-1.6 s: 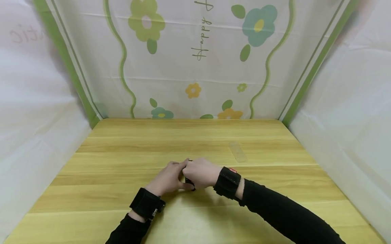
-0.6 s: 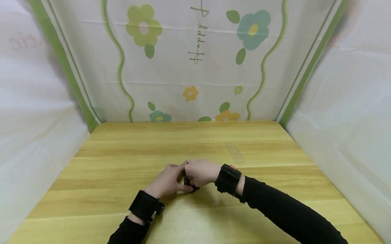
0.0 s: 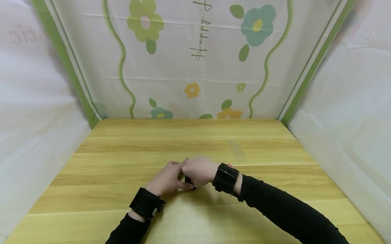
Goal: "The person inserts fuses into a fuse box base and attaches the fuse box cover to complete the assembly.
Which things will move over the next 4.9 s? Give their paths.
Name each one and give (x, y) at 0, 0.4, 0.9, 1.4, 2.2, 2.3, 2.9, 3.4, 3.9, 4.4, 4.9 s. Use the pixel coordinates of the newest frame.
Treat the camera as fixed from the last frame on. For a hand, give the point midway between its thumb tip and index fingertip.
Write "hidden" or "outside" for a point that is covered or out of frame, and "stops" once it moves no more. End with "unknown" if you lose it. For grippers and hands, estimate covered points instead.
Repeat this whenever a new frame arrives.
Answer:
right hand: (190, 184) (190, 183) (186, 186) (193, 182) (198, 177) (199, 175) (209, 158) (223, 152) (234, 149) stops

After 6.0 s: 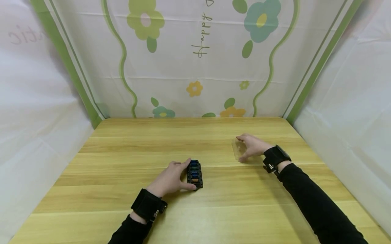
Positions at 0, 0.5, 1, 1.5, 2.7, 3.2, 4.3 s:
clear plastic fuse box cover: (239, 149) (238, 148) (240, 147) (240, 147) (226, 154) (220, 157) (208, 164)
left hand: (193, 174) (193, 175) (191, 173) (189, 167) (192, 164) unknown
right hand: (238, 149) (237, 149) (240, 147) (239, 146) (224, 154) (218, 157) (206, 164)

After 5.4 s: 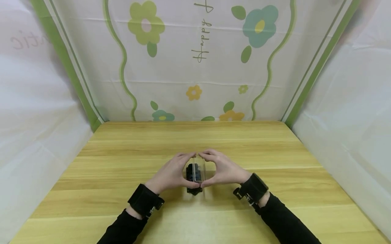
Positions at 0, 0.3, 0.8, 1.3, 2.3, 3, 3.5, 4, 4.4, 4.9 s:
right hand: (199, 170) (198, 171) (196, 173) (196, 173) stops

